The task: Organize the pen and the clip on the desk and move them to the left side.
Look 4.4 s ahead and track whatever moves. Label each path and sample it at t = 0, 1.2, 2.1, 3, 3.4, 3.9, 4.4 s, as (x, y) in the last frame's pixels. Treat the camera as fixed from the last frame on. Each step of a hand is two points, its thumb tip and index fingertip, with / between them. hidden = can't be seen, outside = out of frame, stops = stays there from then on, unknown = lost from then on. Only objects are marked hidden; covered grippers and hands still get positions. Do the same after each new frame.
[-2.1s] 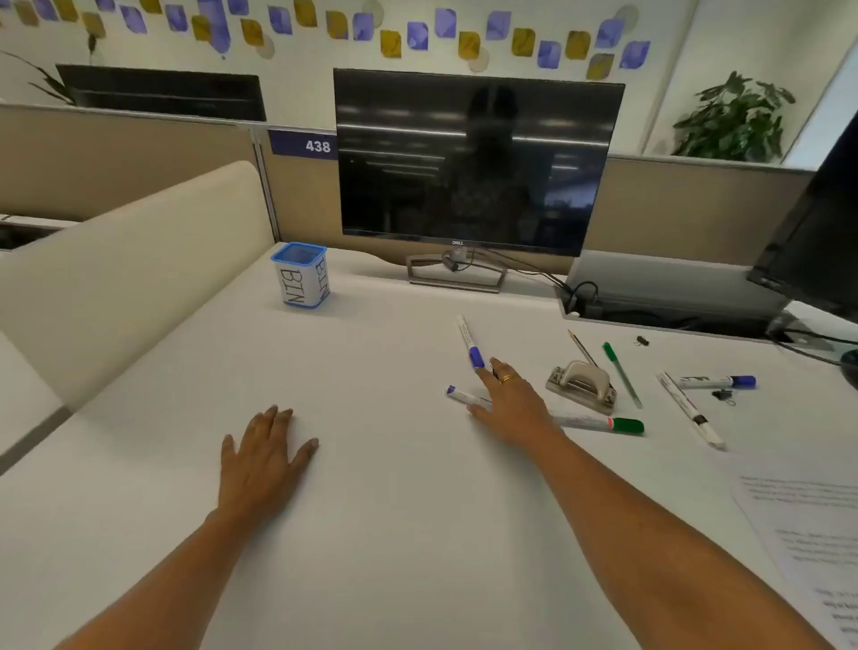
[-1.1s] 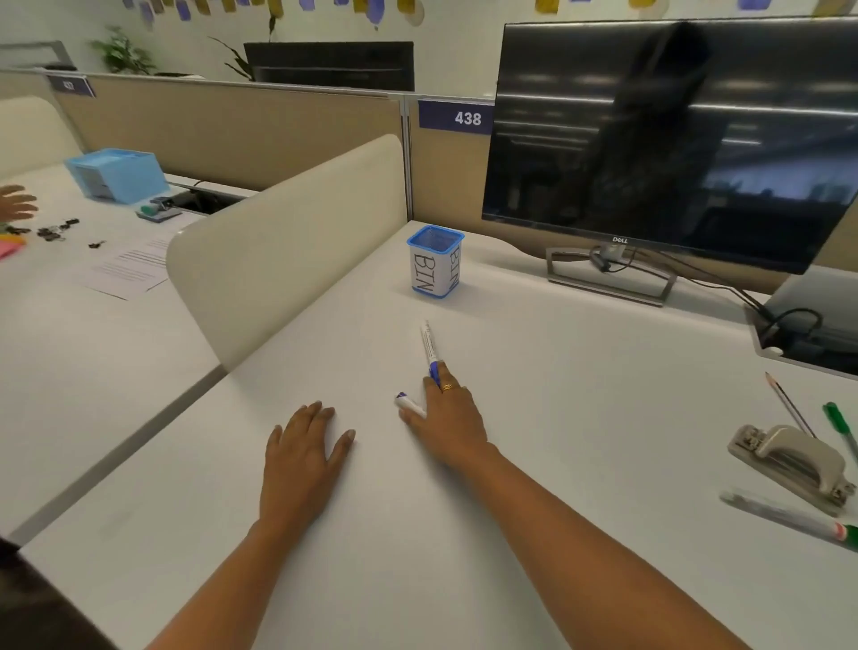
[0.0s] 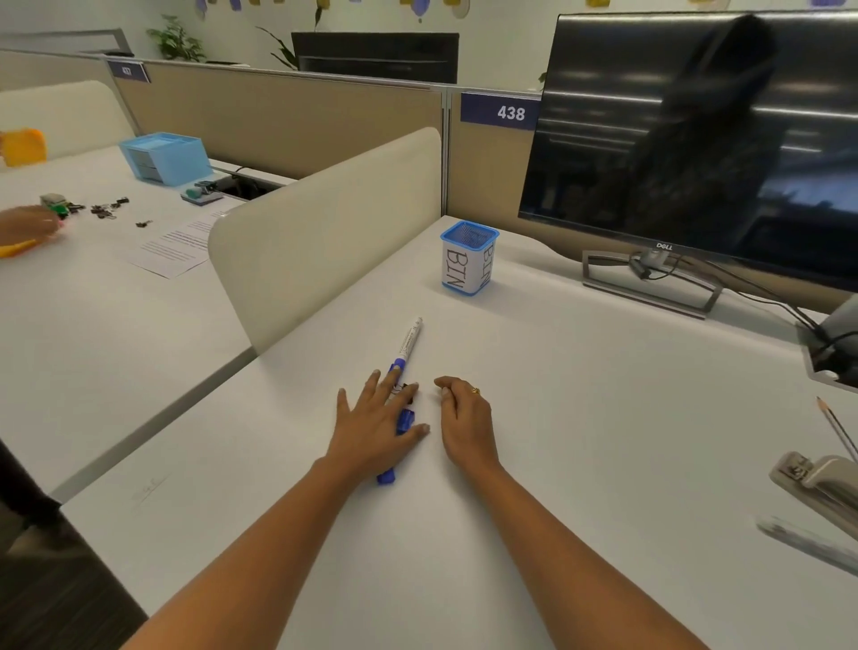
thick blue marker: (387, 469) (353, 411) stops
small blue sharpener: (405, 421) (390, 410) stops
green-capped marker: (810, 544) (810, 544) (754, 519) (463, 385) (433, 367) stops
green pen: outside outside outside (513, 410) (433, 395) (429, 387) (429, 387)
pencil: (838, 428) (838, 428) (846, 435) (508, 389) (437, 373) stops
left hand: (427, 421)/(413, 378) (695, 524)/(694, 476) (695, 477)/(707, 474) (444, 412)/(431, 379) (406, 418)/(392, 386) (403, 414)/(388, 385) (473, 455)/(449, 414)
right hand: (451, 390)/(436, 378) (829, 473)/(809, 458) outside (495, 403)/(520, 402) (450, 400)/(443, 388) (464, 410)/(451, 383) (527, 467)/(525, 438)

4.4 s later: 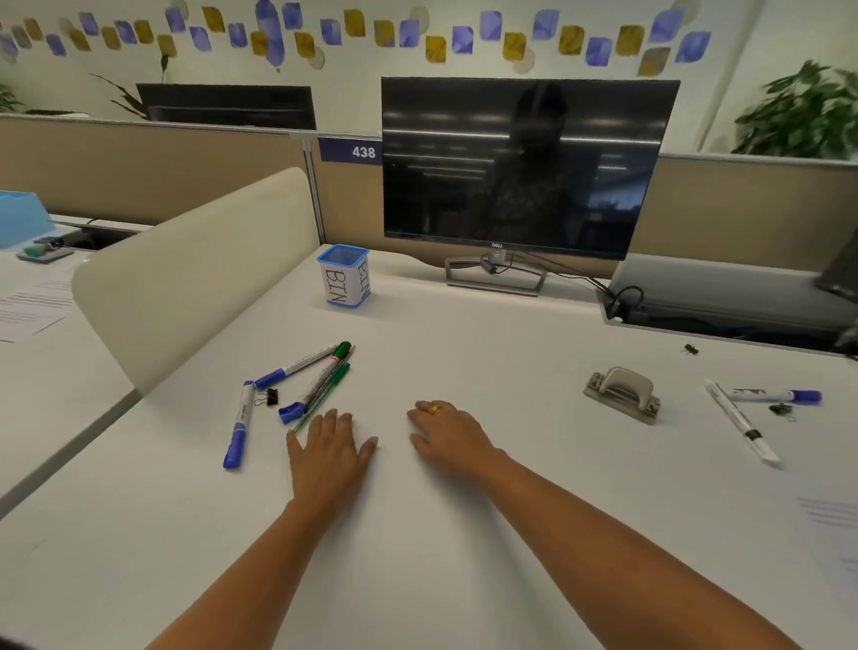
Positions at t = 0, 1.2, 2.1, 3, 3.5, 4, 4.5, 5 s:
white marker with black band: (741, 421) (741, 421) (776, 403) (692, 364) (716, 355) (580, 352) (363, 415) (330, 399)
white marker with blue cap: (774, 395) (773, 400) (769, 390) (777, 381) (787, 382) (657, 346) (450, 374) (372, 379)
left hand: (369, 430)/(346, 405) (725, 446)/(755, 427) (776, 395)/(768, 395) (696, 363)/(690, 358) (704, 353)/(697, 352) (564, 353)/(559, 358) (362, 408)/(367, 404) (342, 399)/(325, 394)
right hand: (416, 430)/(413, 411) (822, 422)/(795, 396) (787, 400)/(776, 391) (785, 386)/(789, 387) (795, 399)/(792, 394) (645, 348)/(642, 346) (439, 381)/(439, 377) (357, 376)/(372, 370)

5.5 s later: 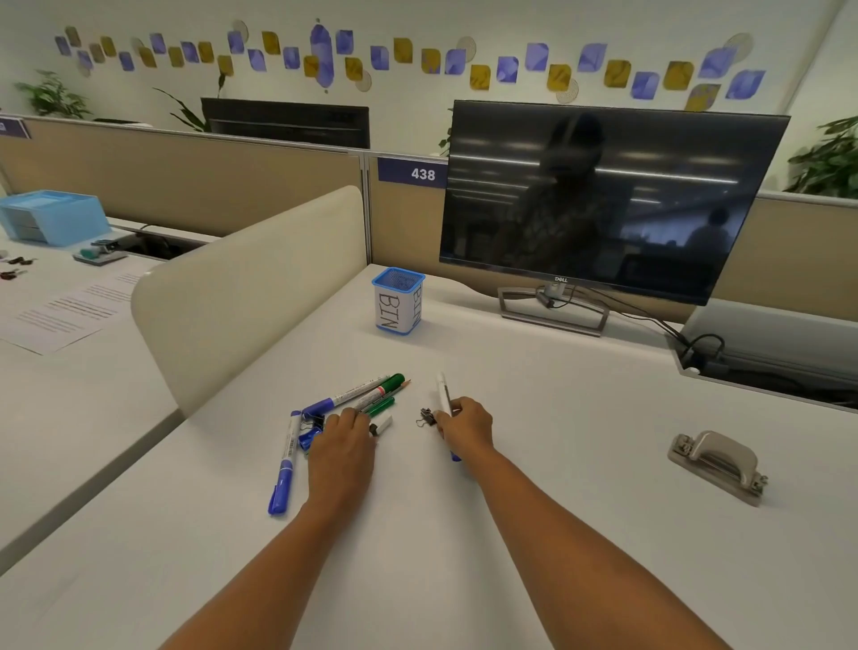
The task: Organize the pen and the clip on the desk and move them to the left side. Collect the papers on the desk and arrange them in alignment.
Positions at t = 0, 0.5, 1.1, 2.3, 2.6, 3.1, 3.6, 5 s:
white marker with black band: (371, 433) (374, 430) (378, 427) (360, 464) (360, 464) hidden hidden hidden
white marker with blue cap: (448, 414) (437, 404) (412, 414) (410, 415) (410, 415) hidden hidden hidden
black binder clip: (426, 418) (405, 410) (405, 410) (405, 410) hidden hidden hidden hidden
left hand: (370, 426)/(366, 412) (370, 430)/(363, 416) (372, 423)/(364, 412) (642, 527)/(628, 513) (837, 629)/(790, 591) outside outside outside
right hand: (437, 408)/(448, 407) (440, 409)/(447, 389) (422, 412)/(423, 402) (667, 543)/(667, 514) outside outside outside outside

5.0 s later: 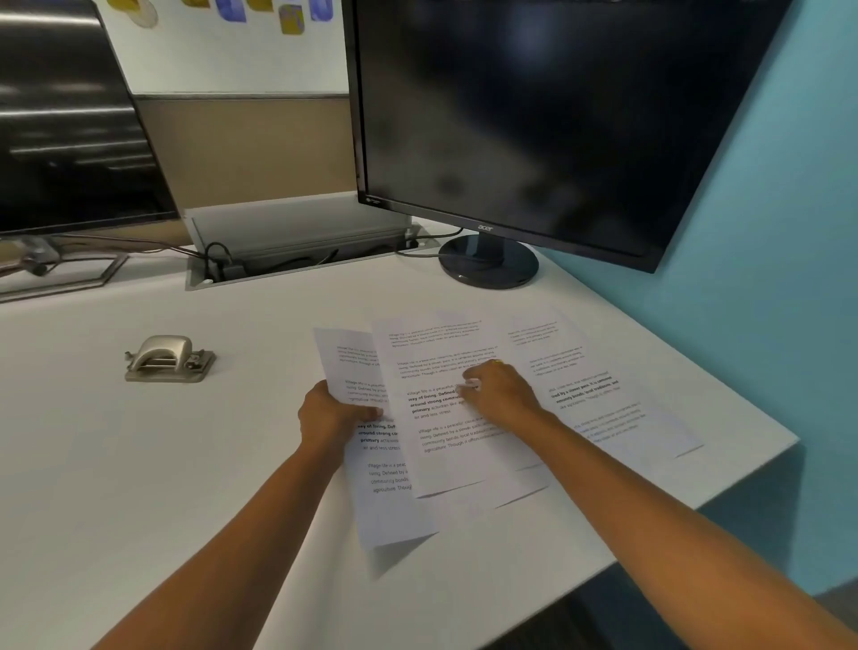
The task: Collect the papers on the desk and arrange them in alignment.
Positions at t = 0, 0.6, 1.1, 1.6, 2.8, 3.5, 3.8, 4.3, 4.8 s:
printed paper sheets: (422, 422) (436, 419) (437, 416) (433, 417) (431, 415) (416, 405) (414, 413) stops
left hand: (383, 417)/(361, 392) (387, 417)/(366, 390) (385, 414)/(365, 389) (384, 415)/(362, 389) (383, 413)/(365, 386) (376, 385)/(365, 378) (375, 405)/(359, 389) (374, 407)/(358, 390) (368, 401)/(356, 386)
right hand: (457, 384)/(465, 369) (533, 372)/(555, 367) (497, 387)/(543, 360) (496, 386)/(541, 362) (497, 387)/(539, 367) (448, 374)/(469, 370) (523, 369)/(537, 361) (573, 381)/(633, 358) (577, 384)/(610, 364)

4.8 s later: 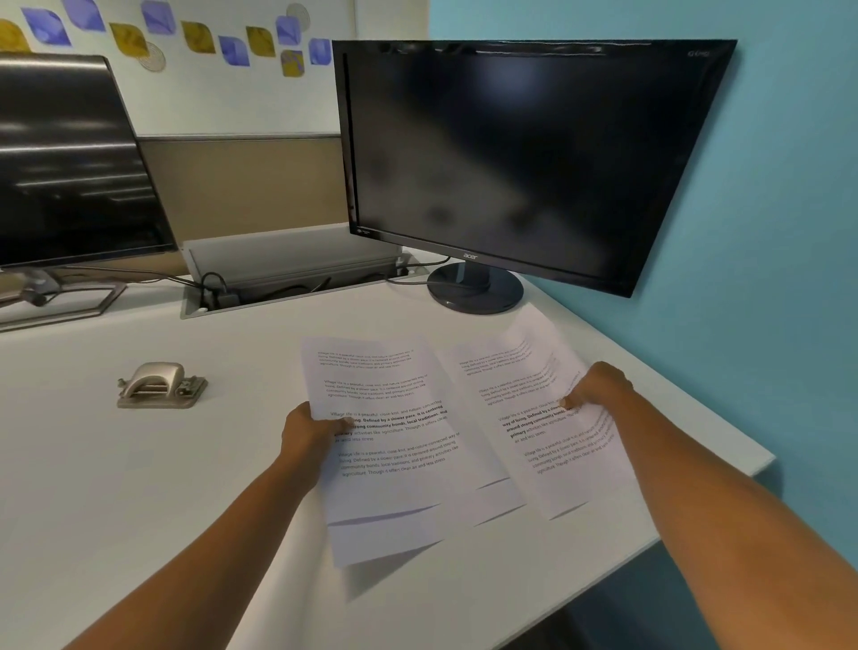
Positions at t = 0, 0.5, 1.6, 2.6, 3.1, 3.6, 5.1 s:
printed paper sheets: (395, 436) (368, 434) (285, 476) (199, 339) (148, 370) (149, 367) (87, 316)
left hand: (354, 425)/(342, 410) (309, 424)/(308, 407) (188, 449)/(199, 449) (126, 378)/(116, 347) (93, 403)/(76, 374) (98, 407)/(81, 380) (105, 399)/(82, 379)
right hand: (559, 406)/(591, 386) (547, 292)/(540, 286) (344, 438)/(373, 417) (261, 335)/(269, 326) (211, 357)/(219, 346) (210, 365)/(220, 355) (221, 390)/(242, 361)

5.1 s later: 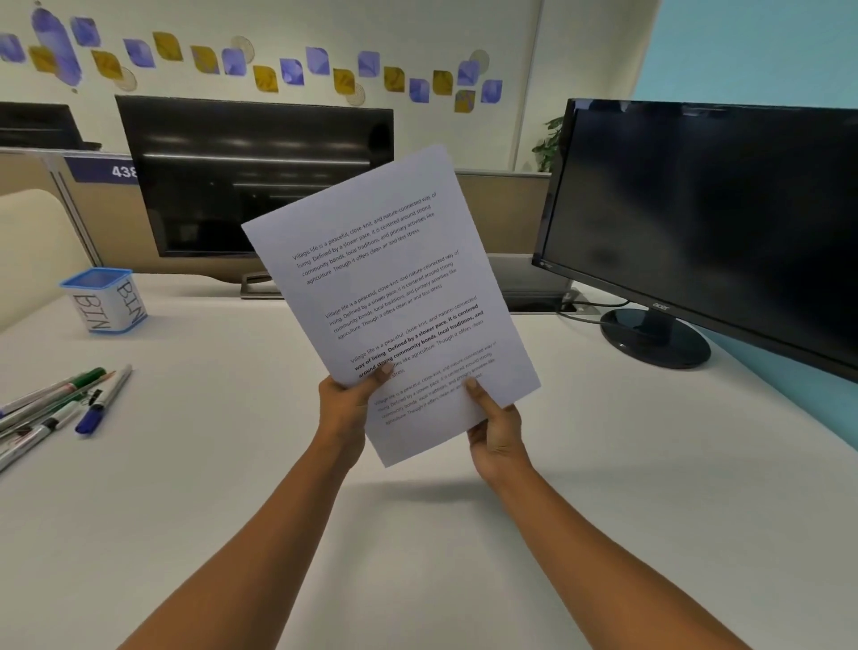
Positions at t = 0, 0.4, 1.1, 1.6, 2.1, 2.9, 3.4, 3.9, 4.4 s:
printed paper sheets: (391, 306) (404, 329) (417, 374) (418, 376) (423, 377) (401, 364) (419, 351) (441, 328) (419, 304)
left hand: (393, 369)/(384, 351) (331, 336)/(320, 318) (333, 370)/(334, 356) (332, 358)/(335, 346) (339, 369)/(341, 357) (333, 372)/(331, 364) (365, 374)/(358, 359) (338, 372)/(331, 353) (354, 335)/(355, 311)
right hand: (462, 382)/(476, 362) (473, 373)/(481, 354) (492, 367)/(497, 357) (491, 368)/(497, 356) (492, 379)/(498, 366) (520, 379)/(521, 378) (453, 381)/(463, 360) (480, 355)/(483, 337) (470, 318)/(472, 305)

